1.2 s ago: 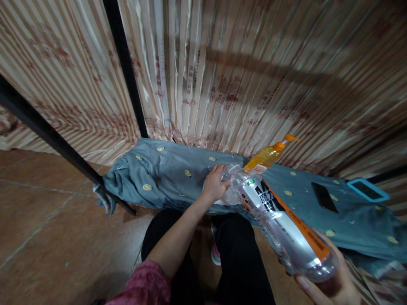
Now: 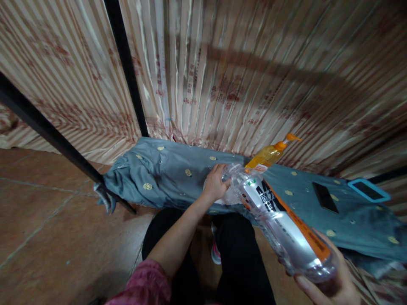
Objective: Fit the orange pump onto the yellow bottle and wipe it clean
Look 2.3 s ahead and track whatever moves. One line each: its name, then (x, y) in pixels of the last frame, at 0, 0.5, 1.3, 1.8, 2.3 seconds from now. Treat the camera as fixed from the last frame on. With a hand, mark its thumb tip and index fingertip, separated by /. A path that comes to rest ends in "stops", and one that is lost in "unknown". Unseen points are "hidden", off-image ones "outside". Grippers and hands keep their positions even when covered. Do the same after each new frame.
right hand: (291, 259)/(312, 233) (293, 259)/(312, 233) (292, 260)/(311, 233) (298, 263)/(316, 232) (301, 264)/(305, 237)

